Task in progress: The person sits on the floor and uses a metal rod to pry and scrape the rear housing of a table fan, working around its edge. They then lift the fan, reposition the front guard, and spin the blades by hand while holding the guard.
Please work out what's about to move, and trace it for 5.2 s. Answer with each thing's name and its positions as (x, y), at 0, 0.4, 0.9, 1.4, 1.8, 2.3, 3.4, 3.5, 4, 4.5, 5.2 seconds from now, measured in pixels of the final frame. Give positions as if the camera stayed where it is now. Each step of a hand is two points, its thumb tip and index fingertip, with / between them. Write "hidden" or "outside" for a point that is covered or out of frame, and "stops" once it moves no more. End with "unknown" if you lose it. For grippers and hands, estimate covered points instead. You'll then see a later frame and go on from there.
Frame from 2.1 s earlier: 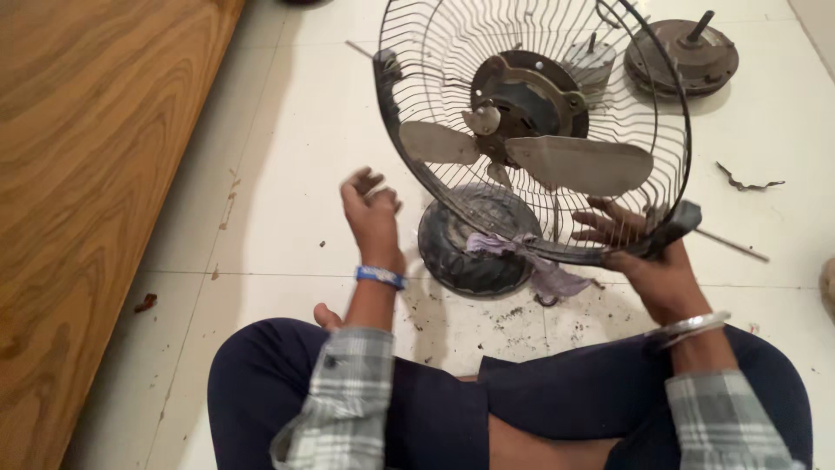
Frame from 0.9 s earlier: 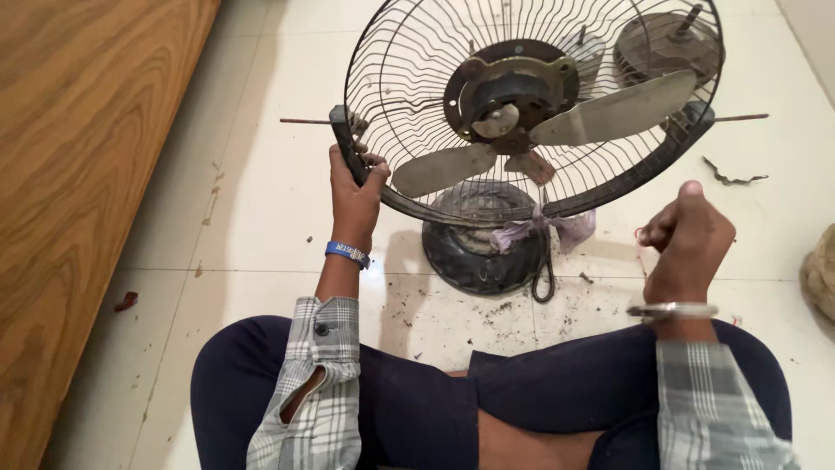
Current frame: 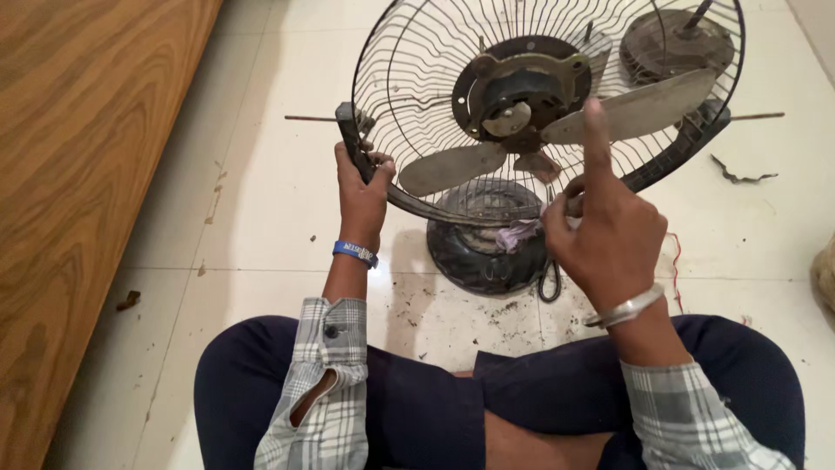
black table fan with wire guard: (524, 111) (517, 110) (521, 112) (525, 114) (521, 115) (509, 114) (498, 117) (496, 117) (499, 116) (503, 114) (511, 112)
grey metal fan blades: (524, 140) (517, 139) (520, 143) (525, 144) (522, 143) (508, 140) (485, 149) (483, 149) (486, 147) (491, 145) (516, 139)
left hand: (390, 165)/(371, 147) (385, 166)/(366, 147) (389, 167)/(368, 147) (396, 168)/(376, 148) (396, 166)/(377, 149) (386, 160)/(365, 140) (474, 179)/(458, 177) (478, 172)/(472, 166) (438, 156)/(463, 158) (389, 164)/(386, 162) (430, 201)/(426, 205)
right hand: (558, 200)/(596, 102) (522, 219)/(603, 143) (522, 231)/(585, 163) (506, 247)/(539, 181) (540, 234)/(564, 188) (602, 196)/(649, 156) (593, 218)/(614, 196) (592, 220)/(615, 195) (582, 220)/(614, 196) (588, 209)/(622, 192) (606, 175)/(636, 147)

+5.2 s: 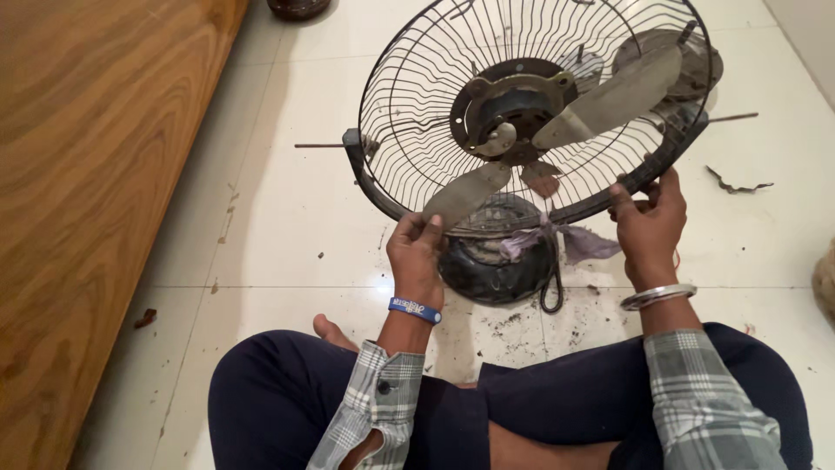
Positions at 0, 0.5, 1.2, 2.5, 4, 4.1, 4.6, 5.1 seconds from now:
black table fan with wire guard: (515, 128) (501, 132) (489, 129) (484, 126) (462, 132) (461, 127) (482, 127) (490, 126)
grey metal fan blades: (521, 154) (508, 157) (496, 157) (490, 154) (472, 159) (469, 157) (490, 158) (497, 156)
left hand: (437, 218)/(433, 221) (510, 242)/(503, 233) (609, 177)/(597, 115) (616, 161)/(578, 95) (549, 189)/(514, 88) (493, 191)/(451, 99) (524, 240)/(486, 190) (591, 188)/(552, 119)
right hand: (613, 188)/(642, 159) (600, 181)/(629, 155) (602, 177)/(621, 157) (595, 182)/(618, 156) (573, 185)/(602, 158) (570, 185)/(605, 156) (586, 184)/(616, 157) (595, 183)/(620, 164)

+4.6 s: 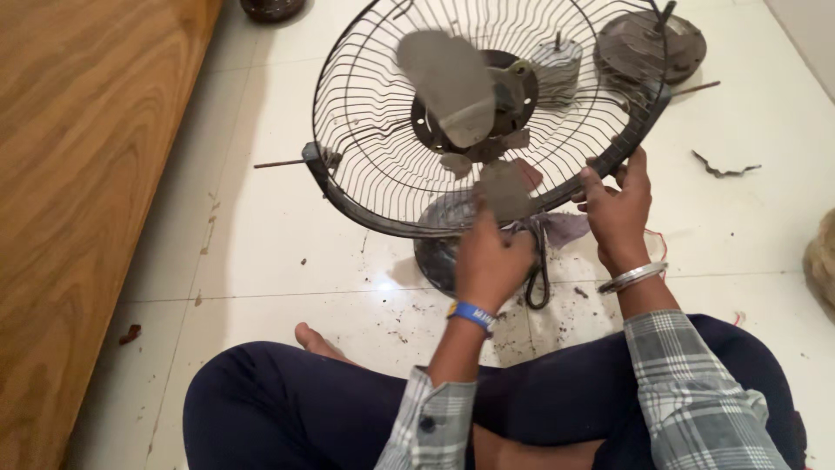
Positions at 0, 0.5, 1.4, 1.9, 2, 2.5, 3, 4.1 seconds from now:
black table fan with wire guard: (476, 120) (485, 119) (506, 118) (506, 118) (506, 118) (506, 118) (506, 118) (497, 123)
grey metal fan blades: (487, 151) (493, 149) (507, 147) (514, 148) (514, 149) (516, 146) (516, 150) (509, 150)
left hand: (524, 231)/(484, 184) (589, 176)/(547, 109) (543, 214)/(512, 187) (543, 222)/(522, 210) (512, 204)/(495, 200) (461, 196)/(437, 130) (546, 239)/(536, 207) (546, 191)/(529, 104)
right hand: (584, 172)/(613, 144) (594, 171)/(618, 150) (616, 166)/(664, 132) (572, 188)/(579, 176) (581, 184)/(587, 173) (657, 143)/(683, 108) (535, 185)/(568, 106) (534, 199)/(544, 164)

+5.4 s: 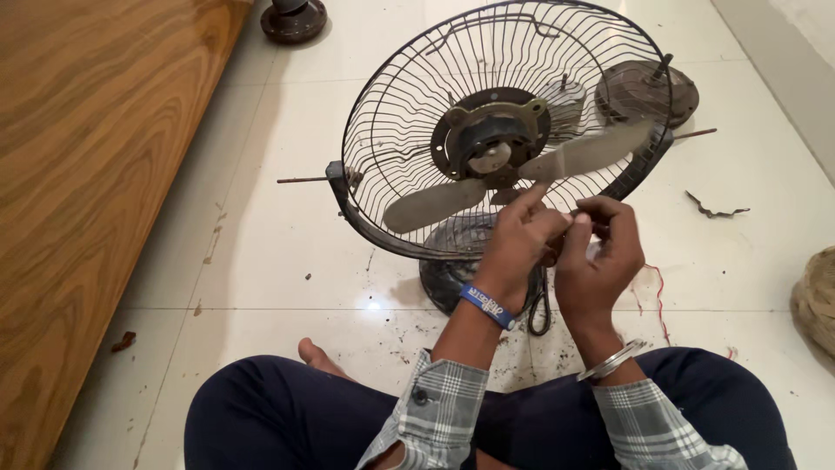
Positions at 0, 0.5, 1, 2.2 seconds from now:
left hand: (564, 215)/(559, 193) (521, 208)/(514, 118) (438, 213)/(415, 137) (479, 211)/(469, 129)

